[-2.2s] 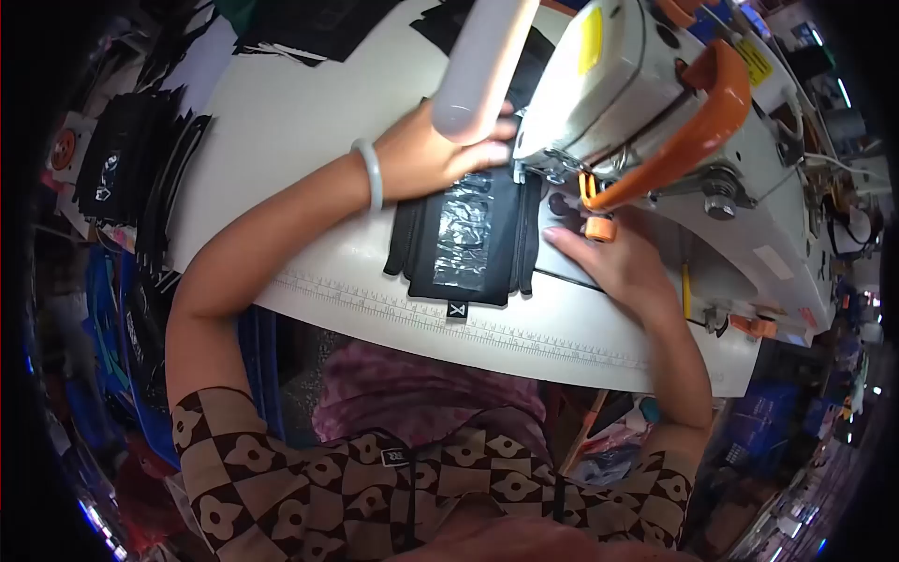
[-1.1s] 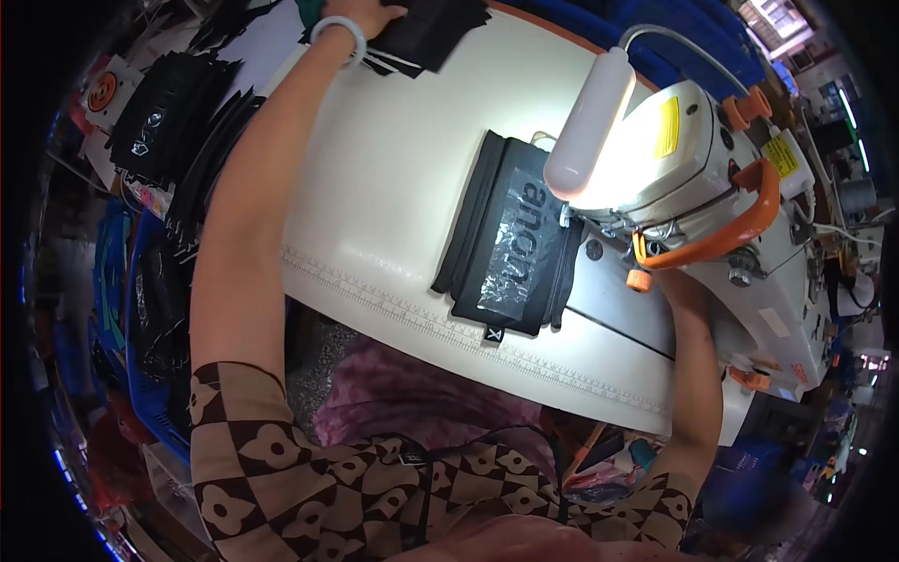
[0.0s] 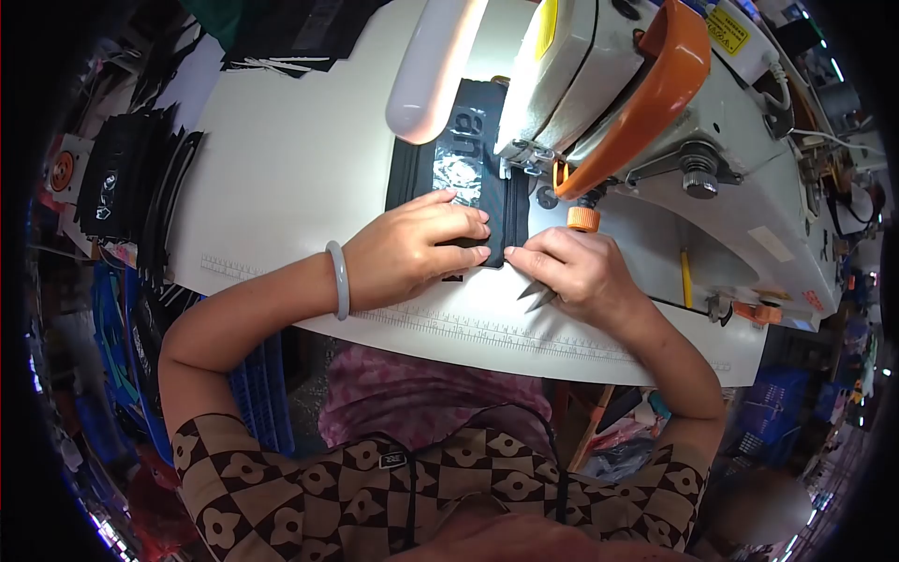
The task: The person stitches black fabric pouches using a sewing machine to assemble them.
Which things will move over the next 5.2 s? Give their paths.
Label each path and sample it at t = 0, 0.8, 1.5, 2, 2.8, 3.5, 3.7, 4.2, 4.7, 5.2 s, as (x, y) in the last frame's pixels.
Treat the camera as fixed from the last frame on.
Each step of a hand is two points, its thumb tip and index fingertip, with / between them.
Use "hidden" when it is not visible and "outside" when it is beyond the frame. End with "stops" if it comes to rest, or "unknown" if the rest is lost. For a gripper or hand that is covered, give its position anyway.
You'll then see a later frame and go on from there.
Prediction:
black fabric pouch: (458, 171) (468, 92) (460, 100) (394, 197) (399, 175) (399, 142) (398, 144) (468, 273) (461, 269) (455, 251)
metal thread snips: (539, 292) (540, 234) (539, 232) (539, 239) (540, 265) (543, 239) (543, 238) (540, 249) (538, 248) (536, 257)
left hand: (454, 270)/(483, 255) (466, 177)/(486, 170) (469, 191)/(484, 174) (476, 224)/(487, 200) (466, 229)/(490, 213) (468, 178)/(487, 167) (470, 174)/(490, 162) (484, 215)/(494, 184) (476, 230)/(495, 187) (473, 312)/(481, 247)
right hand: (535, 270)/(516, 256) (547, 233)/(525, 171) (532, 218)/(519, 180) (535, 225)/(512, 193) (544, 242)/(513, 223) (546, 221)/(526, 195) (547, 218)/(529, 194) (555, 228)/(520, 202) (563, 232)/(520, 199) (557, 238)/(515, 208)

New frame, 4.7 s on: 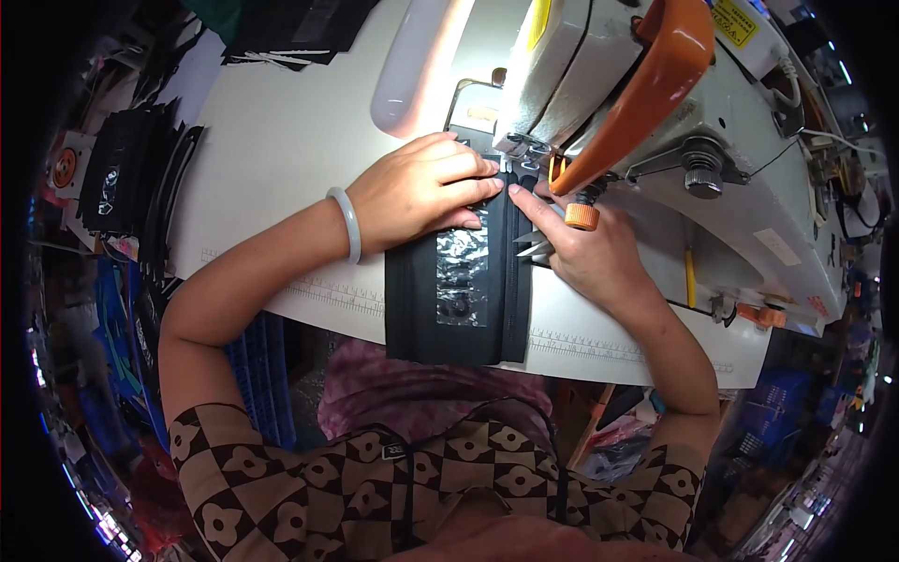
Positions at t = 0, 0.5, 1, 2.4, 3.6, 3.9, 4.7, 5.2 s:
black fabric pouch: (461, 264) (453, 246) (462, 189) (396, 195) (446, 112) (469, 94) (474, 81) (474, 81)
metal thread snips: (538, 244) (536, 254) (539, 273) (542, 239) hidden hidden hidden (570, 312)
left hand: (474, 226)/(494, 182) (470, 310)/(479, 243) (476, 234)/(487, 167) (467, 216)/(475, 174) (493, 130)/(506, 100) (496, 123)/(502, 100) (161, 135)/(160, 116) (86, 219)/(75, 203)
right hand: (564, 229)/(520, 195) (558, 235)/(514, 204) (540, 250)/(514, 233) (554, 223)/(522, 189) (644, 298)/(639, 294) (852, 263)/(860, 265) (756, 332)/(752, 309) (561, 301)/(548, 284)

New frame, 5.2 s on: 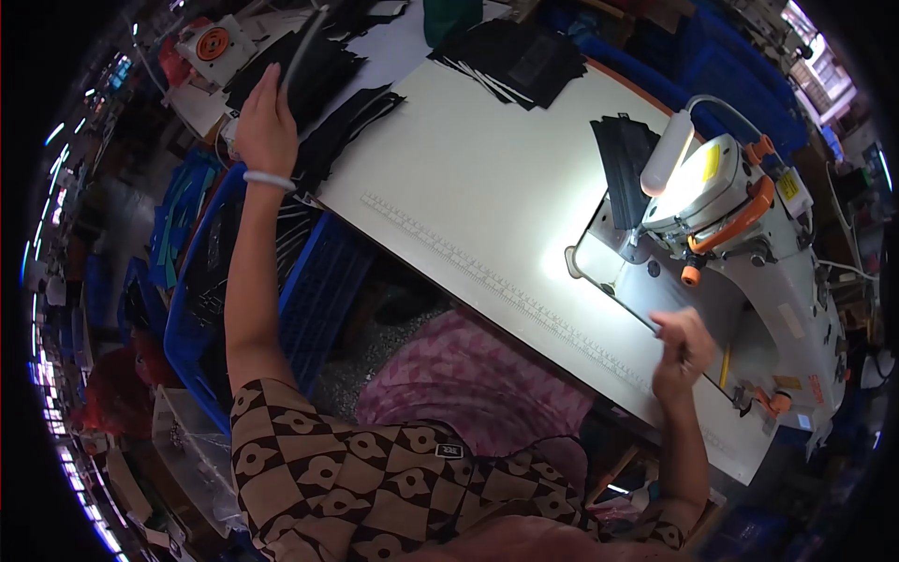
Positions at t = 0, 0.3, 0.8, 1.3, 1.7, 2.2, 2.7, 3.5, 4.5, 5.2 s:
black fabric pouch: (298, 67) (513, 250) (554, 376) (532, 399) (527, 408) (540, 390) (556, 316) (555, 301) (566, 290) (577, 260)
metal thread snips: (666, 334) (614, 271) (635, 373) (625, 380) (616, 385) (605, 393) (616, 312) (626, 304) (630, 309) hidden
left hand: (281, 86)/(278, 64) (509, 292)/(538, 264) (538, 354)/(562, 306) (515, 391)/(533, 381) (517, 403)/(519, 394) (543, 381)/(546, 370) (591, 256)/(588, 238) (591, 296)/(625, 264) (608, 279)/(626, 254) (625, 213)/(630, 187)
right hand: (667, 322)/(653, 317) (585, 266)/(574, 253) (593, 373)/(602, 345) (551, 402)/(565, 389) (556, 410)/(561, 407) (575, 386)/(587, 377) (606, 306)/(615, 285) (638, 294)/(630, 271) (642, 297)/(630, 274) (658, 303)/(664, 277)

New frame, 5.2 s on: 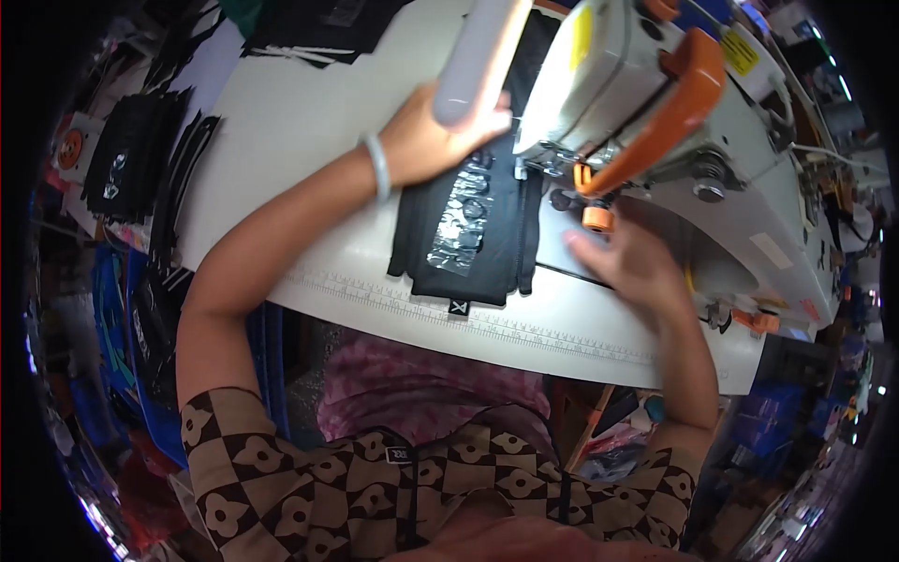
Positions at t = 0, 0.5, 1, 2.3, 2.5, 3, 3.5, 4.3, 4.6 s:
black fabric pouch: (525, 59) (517, 38) (372, 24) (370, 14) stops
black fabric pouch: (466, 214) (476, 212) (476, 212) (472, 155) (481, 133) (491, 103) (483, 105) (415, 211) (412, 204)
metal thread snips: hidden hidden hidden (548, 268) (546, 248) (545, 235) (546, 236) hidden hidden
left hand: (497, 143)/(498, 106) (519, 75)/(497, 44) outside (481, 241)/(503, 226) (484, 211)/(504, 199) (479, 176)/(498, 167) (483, 181)/(500, 169) (498, 229)/(520, 196) (491, 225)/(516, 193)
right hand: (579, 243)/(582, 205) (626, 225)/(630, 202) (623, 189)/(618, 164) (545, 247)/(531, 230) (546, 236)/(534, 211) (553, 234)/(540, 181) (549, 231)/(536, 186) (863, 313)/(855, 298) (842, 296)/(831, 290)

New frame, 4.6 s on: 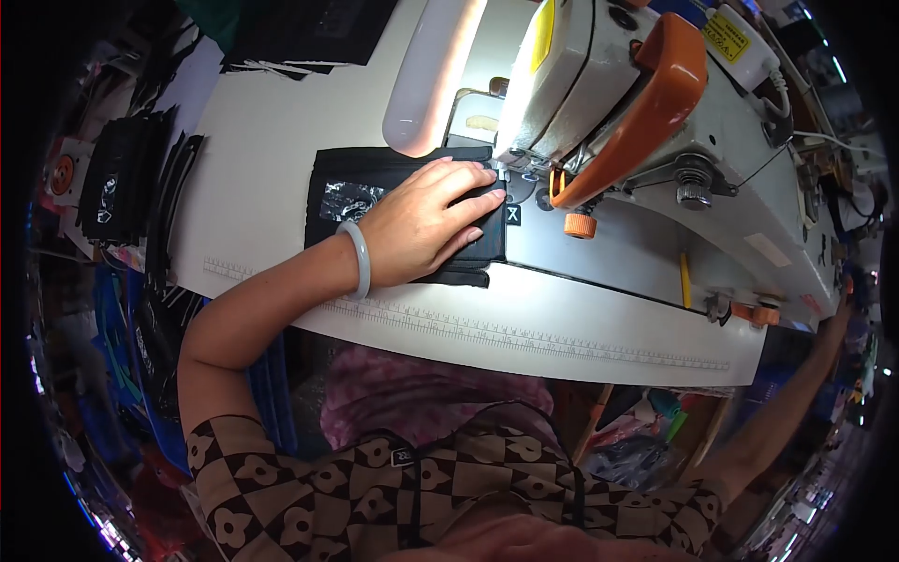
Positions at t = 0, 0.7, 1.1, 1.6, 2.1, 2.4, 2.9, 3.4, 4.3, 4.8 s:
black fabric pouch: (399, 211) (398, 204) (405, 179) (406, 142) (402, 141) (402, 148) (450, 270) (452, 260) (467, 168) (479, 99)
metal thread snips: hidden (554, 312) (529, 272) (537, 234) (535, 234) (537, 232) (536, 250) (534, 266) (533, 287) (537, 232)
left hand: (476, 232)/(500, 197) (473, 228)/(499, 198) (474, 236)/(491, 218) (473, 185)/(487, 173) (476, 181)/(489, 168) (478, 184)/(489, 167) (484, 235)/(494, 201) (485, 230)/(496, 196) (479, 242)/(492, 184) (490, 162)/(501, 123)
right hand: (844, 284)/(833, 277) (546, 287)/(533, 259) (535, 247)/(503, 231) (544, 222)/(523, 196) (537, 217)/(517, 189) (541, 217)/(521, 190) (553, 235)/(514, 206) (547, 242)/(518, 230) (537, 262)/(514, 252) (557, 237)/(528, 187)

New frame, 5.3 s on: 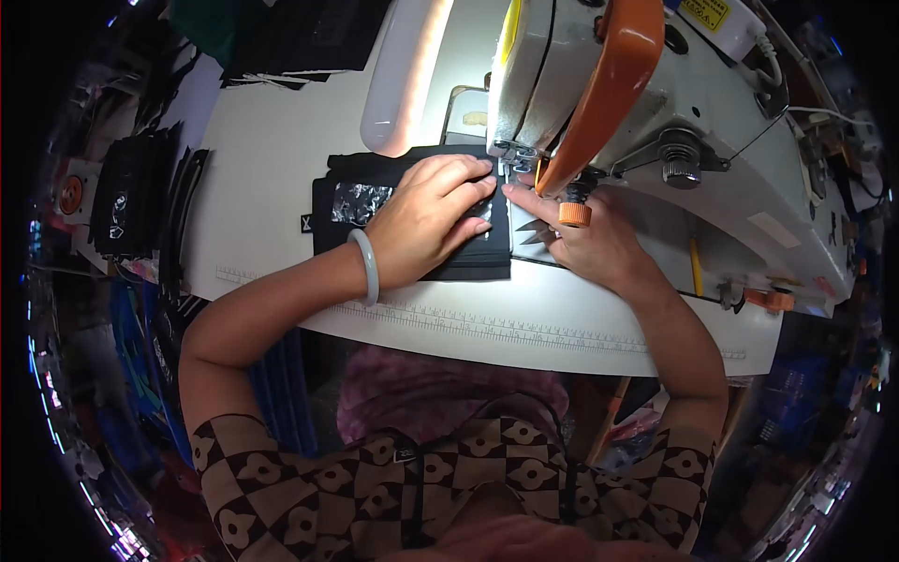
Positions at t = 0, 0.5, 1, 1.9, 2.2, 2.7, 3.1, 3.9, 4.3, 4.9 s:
black fabric pouch: (407, 214) (412, 165) (415, 123) stops
stack of black pouches: (301, 42) (301, 42) (301, 42) outside outside hidden hidden hidden hidden hidden
left hand: (487, 227)/(488, 189) (477, 179)/(485, 149) (422, 79)/(416, 38) outside outside (305, 196)/(313, 159) (344, 387)/(342, 361) (291, 272)/(280, 270) (324, 192)/(314, 192) (460, 25)/(447, 13)
right hand: (558, 227)/(514, 190) (555, 229)/(507, 204) (588, 208)/(588, 196) (433, 6)/outside outside (568, 20)/(581, 26) (632, 172)/(639, 145) (512, 314)/(505, 287) (424, 318)/(401, 286) (413, 319)/(379, 284)

